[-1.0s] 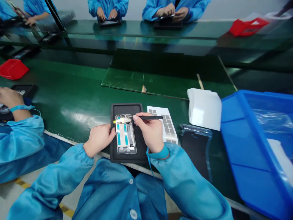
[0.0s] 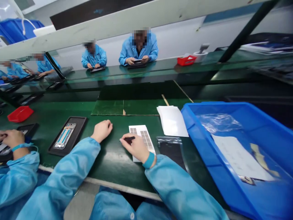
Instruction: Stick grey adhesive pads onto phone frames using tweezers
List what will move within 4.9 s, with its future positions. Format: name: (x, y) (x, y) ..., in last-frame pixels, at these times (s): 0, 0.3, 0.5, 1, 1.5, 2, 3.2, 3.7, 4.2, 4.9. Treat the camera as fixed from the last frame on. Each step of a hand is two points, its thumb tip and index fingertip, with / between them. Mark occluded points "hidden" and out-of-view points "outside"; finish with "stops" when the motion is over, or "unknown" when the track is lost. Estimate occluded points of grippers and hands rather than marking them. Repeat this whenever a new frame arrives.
left hand: (110, 124)/(109, 125) (126, 122)/(125, 123) stops
right hand: (123, 139)/(122, 141) (127, 140)/(125, 139) (127, 141)/(125, 139) (127, 141)/(125, 140) (128, 141)/(125, 139) stops

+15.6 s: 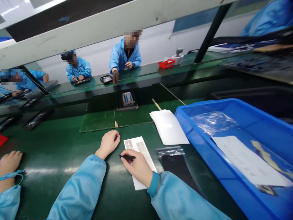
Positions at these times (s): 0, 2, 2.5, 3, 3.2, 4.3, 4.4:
black tweezers: (127, 157) hidden (157, 161) (146, 152) (146, 153) (151, 150) (151, 153)
black tray with phone frame: (127, 99) (106, 187) stops
white sheet of grey adhesive pads: (140, 161) (140, 161) (140, 165) (144, 169) (145, 168) (144, 168) (141, 167)
left hand: (118, 138)/(118, 139) (120, 153)/(123, 151) (141, 175)/(138, 157) (138, 169)/(133, 154) (138, 170)/(133, 154) (137, 170)/(134, 153) (133, 166)/(132, 154)

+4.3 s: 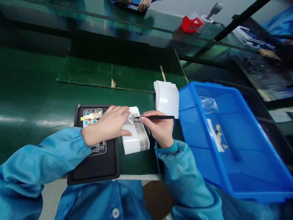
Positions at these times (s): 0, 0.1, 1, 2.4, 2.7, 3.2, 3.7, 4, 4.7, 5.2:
black tweezers: (155, 117) (157, 121) (145, 140) (107, 121) (107, 122) (107, 122) (108, 123) (110, 122) stops
white sheet of grey adhesive pads: (135, 130) (134, 130) (133, 124) stops
small grey adhesive pad: (131, 120) (131, 123) (115, 140) (87, 125) (87, 125) (88, 123) stops
left hand: (130, 132)/(129, 116) (129, 130)/(130, 118) (111, 131)/(112, 129) (83, 122)/(86, 120) (83, 122)/(86, 119) (84, 126)/(87, 124) (85, 130)/(89, 126) (85, 131)/(90, 126) (88, 134)/(92, 125) (86, 134)/(89, 128)
right hand: (139, 118)/(142, 116) (139, 121)/(143, 119) (126, 137)/(131, 137) (95, 123)/(97, 122) (94, 123)/(97, 122) (95, 123)/(97, 122) (96, 123)/(98, 123) stops

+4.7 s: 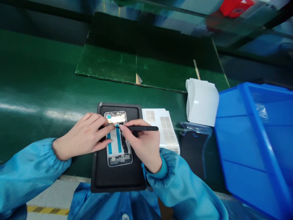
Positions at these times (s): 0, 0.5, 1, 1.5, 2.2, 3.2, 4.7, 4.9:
black tweezers: (138, 128) (139, 128) (138, 127) (157, 125) (164, 114) (159, 115) stops
black tray with phone frame: (119, 147) (119, 147) (118, 147) (89, 137) (37, 113) hidden hidden hidden
white sheet of grey adhesive pads: (160, 130) (160, 130) (160, 130) (160, 130) (157, 140) (166, 148) stops
left hand: (110, 138)/(114, 128) (108, 138)/(111, 131) (102, 123)/(92, 126) (75, 109)/(69, 117) (124, 96)/(122, 97) (139, 99)/(138, 101) stops
right hand: (122, 126)/(125, 126) (123, 126)/(125, 126) (123, 125)/(125, 125) (139, 123)/(141, 121) (154, 113)/(151, 112) (150, 114)/(149, 114) stops

